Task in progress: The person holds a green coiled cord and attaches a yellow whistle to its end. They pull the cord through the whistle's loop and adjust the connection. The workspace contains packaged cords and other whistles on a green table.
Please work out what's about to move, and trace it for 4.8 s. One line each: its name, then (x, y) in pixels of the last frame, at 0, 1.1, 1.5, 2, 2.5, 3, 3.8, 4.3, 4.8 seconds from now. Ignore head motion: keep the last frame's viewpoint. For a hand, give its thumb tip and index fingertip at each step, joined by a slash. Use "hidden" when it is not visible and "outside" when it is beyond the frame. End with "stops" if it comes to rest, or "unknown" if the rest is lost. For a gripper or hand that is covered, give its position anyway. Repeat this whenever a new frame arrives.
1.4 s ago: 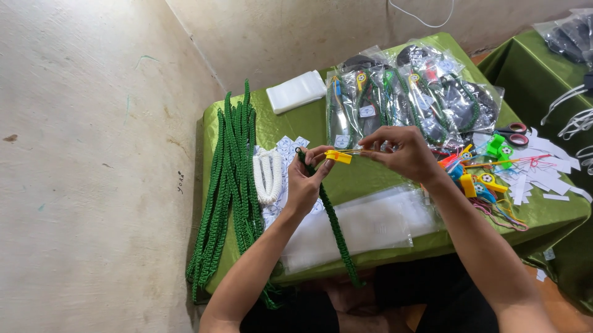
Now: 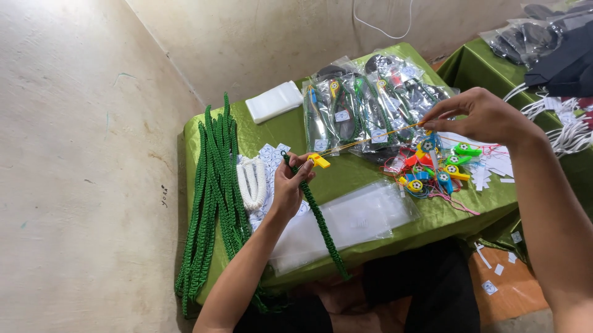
tangled bunch of colorful whistles: (432, 166) (432, 166) (432, 166) (432, 166) (432, 166) (426, 179) (432, 169) (429, 165) (443, 159)
right hand: (430, 129)/(421, 125) (426, 95)/(423, 90) (439, 93)/(432, 81) (454, 83)/(439, 75) (460, 63)/(447, 49) (391, 169)/(389, 159) (440, 145)/(433, 131) (417, 171)/(410, 159) (321, 167)/(314, 146)

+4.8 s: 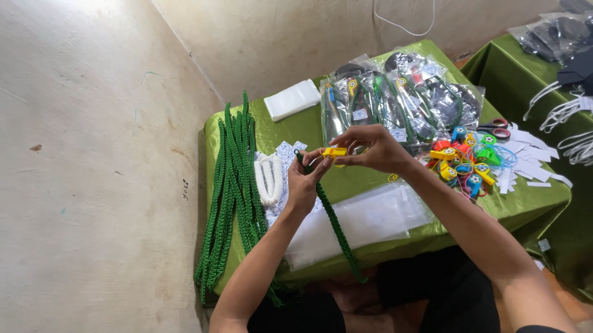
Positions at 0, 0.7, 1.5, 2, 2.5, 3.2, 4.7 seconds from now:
right hand: (337, 164)/(331, 143) (337, 151)/(330, 144) (339, 153)/(333, 147) stops

